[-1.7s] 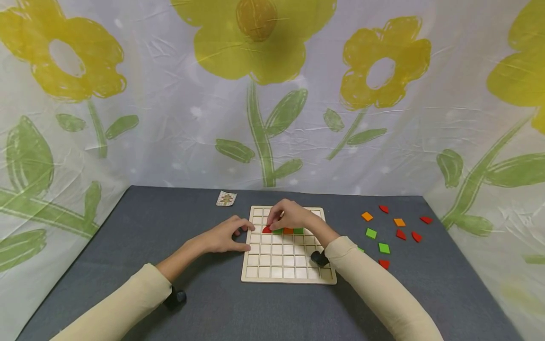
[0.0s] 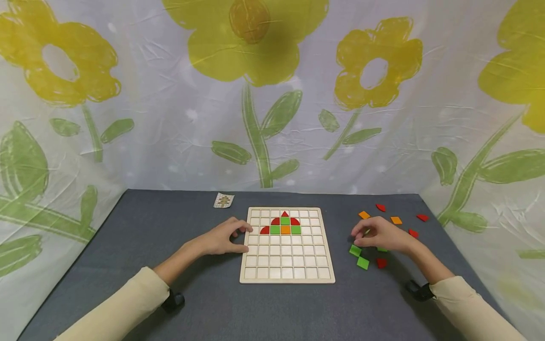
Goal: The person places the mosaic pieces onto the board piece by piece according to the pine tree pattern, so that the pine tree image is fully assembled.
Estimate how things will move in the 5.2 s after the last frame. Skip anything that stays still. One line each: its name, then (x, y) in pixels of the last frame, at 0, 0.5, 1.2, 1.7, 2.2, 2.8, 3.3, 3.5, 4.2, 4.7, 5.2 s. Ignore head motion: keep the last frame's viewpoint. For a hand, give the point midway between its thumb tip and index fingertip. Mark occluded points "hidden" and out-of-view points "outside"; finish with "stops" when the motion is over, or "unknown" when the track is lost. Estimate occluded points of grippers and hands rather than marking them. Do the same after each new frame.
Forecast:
red quarter-circle mosaic piece: (381, 263) (381, 263) (381, 263) (382, 263) (375, 253) (354, 241) (343, 234) (338, 236) (320, 229) (311, 229) (306, 230)
right hand: (346, 239) (365, 252) (372, 262) (373, 261) (366, 254) (342, 245) (330, 238) (329, 238) (313, 230) (304, 227) (298, 227)

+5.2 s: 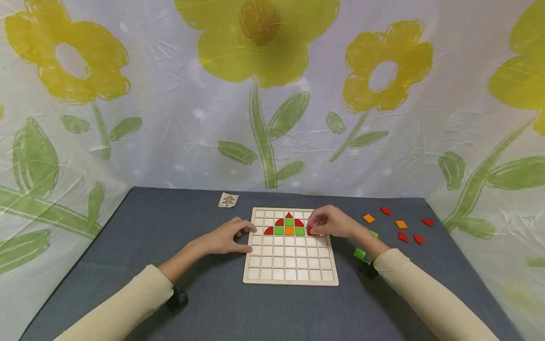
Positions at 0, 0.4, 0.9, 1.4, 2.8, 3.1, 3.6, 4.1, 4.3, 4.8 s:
green square mosaic piece: (359, 254) (359, 254) (359, 254) (359, 254) (359, 253) (358, 253) (358, 253) (358, 252) (358, 250) (344, 243)
right hand: (303, 228) (301, 229) (301, 229) (315, 227) (350, 252) (348, 253) (348, 252) (348, 248) (347, 246) (334, 239)

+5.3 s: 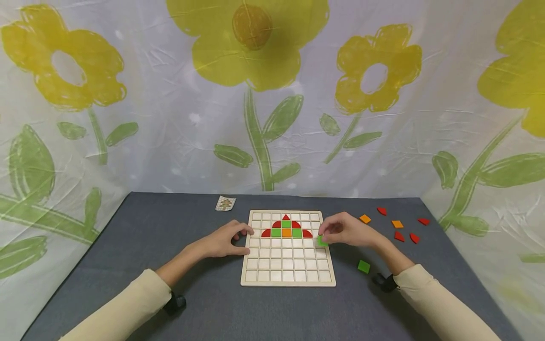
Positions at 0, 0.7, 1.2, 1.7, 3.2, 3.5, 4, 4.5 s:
green square mosaic piece: (321, 242) (297, 241) (289, 242) stops
right hand: (314, 238) (290, 235) (282, 237) (279, 237) (326, 235) (351, 233) (381, 228) (391, 233)

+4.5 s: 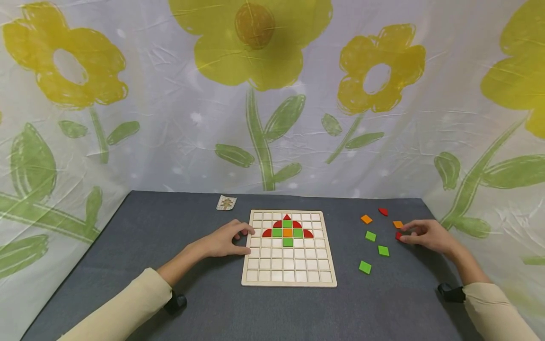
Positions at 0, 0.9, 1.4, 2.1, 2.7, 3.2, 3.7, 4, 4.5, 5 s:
red quarter-circle mosaic piece: (399, 237) (399, 236) (400, 235) (388, 232) (364, 235) (347, 240) (328, 240) (315, 242) (299, 236) (282, 237)
right hand: (392, 233) (389, 236) (389, 236) (377, 233) (355, 236) (338, 237) (320, 238) (310, 240) (289, 234) (277, 235)

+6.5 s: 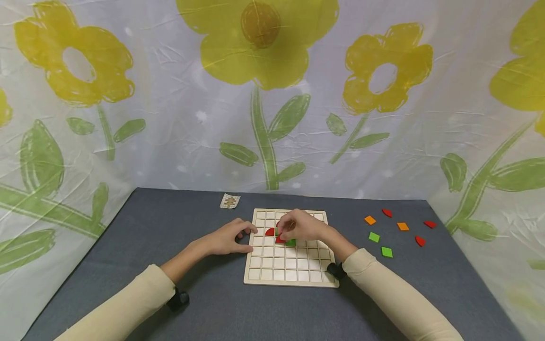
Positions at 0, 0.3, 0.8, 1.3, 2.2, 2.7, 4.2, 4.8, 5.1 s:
right hand: (274, 235) (274, 236) (274, 237) (274, 239) (274, 239) (292, 237) (374, 238) (397, 232) (407, 233)

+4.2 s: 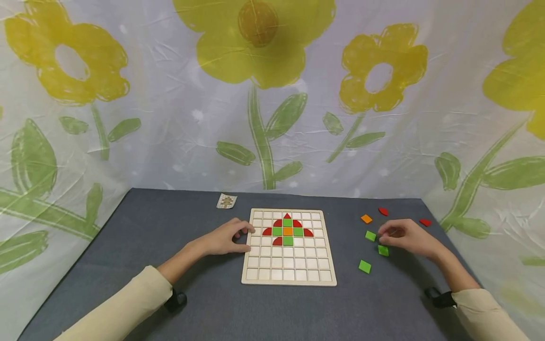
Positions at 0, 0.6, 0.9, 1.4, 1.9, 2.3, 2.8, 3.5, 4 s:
red quarter-circle mosaic piece: hidden hidden (416, 242) (415, 238) (411, 237) (404, 231) (385, 228) (359, 232) (337, 231)
right hand: (371, 237) (393, 231) (403, 231) (404, 236) (403, 239) (395, 231) (378, 229) (351, 231) (329, 232)

